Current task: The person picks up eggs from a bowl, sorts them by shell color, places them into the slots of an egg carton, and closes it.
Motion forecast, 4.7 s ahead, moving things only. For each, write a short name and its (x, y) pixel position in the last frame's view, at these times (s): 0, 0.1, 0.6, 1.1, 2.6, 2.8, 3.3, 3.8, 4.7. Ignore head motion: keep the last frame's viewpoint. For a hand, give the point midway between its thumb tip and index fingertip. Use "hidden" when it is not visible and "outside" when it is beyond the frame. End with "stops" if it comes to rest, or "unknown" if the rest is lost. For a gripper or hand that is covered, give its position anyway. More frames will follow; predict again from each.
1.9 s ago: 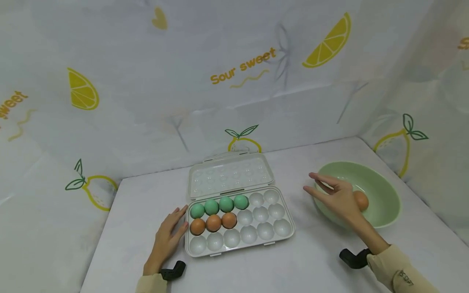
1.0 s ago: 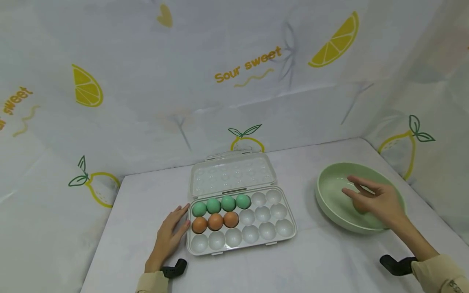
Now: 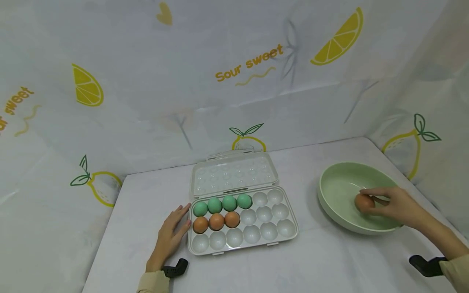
brown egg: (364, 203) (363, 202) (353, 201) (334, 196) (332, 189) (331, 189) (330, 188) (323, 185) (284, 192)
right hand: (370, 205) (368, 206) (356, 204) (338, 199) (336, 190) (336, 189) (335, 188) (328, 186) (287, 193)

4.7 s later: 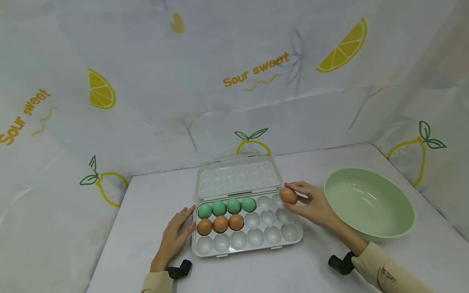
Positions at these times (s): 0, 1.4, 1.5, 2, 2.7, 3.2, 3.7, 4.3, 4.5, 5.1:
brown egg: (288, 196) (252, 219) stops
white plastic egg carton lid: (240, 177) (240, 177) (240, 177) (240, 177) (240, 177) (240, 177) (239, 177) (238, 169) (236, 169) (242, 193)
left hand: (199, 216) (199, 216) (199, 216) (199, 216) (199, 217) (199, 215) (199, 204) (200, 201) (199, 201) (199, 209)
right hand: (291, 196) (255, 221) (255, 222) (254, 221) (289, 182) (290, 184) (289, 183) (290, 181) (291, 183) (297, 183)

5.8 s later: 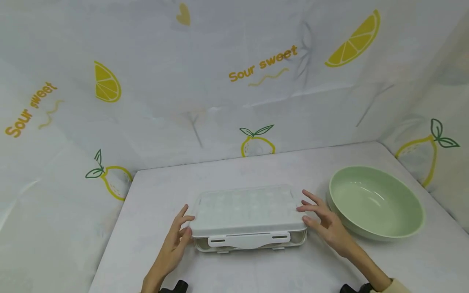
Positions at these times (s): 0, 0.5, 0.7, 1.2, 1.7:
left hand: (198, 224) (211, 247) (216, 249) (219, 239) unknown
right hand: (307, 216) (299, 241) (296, 249) (292, 247) unknown

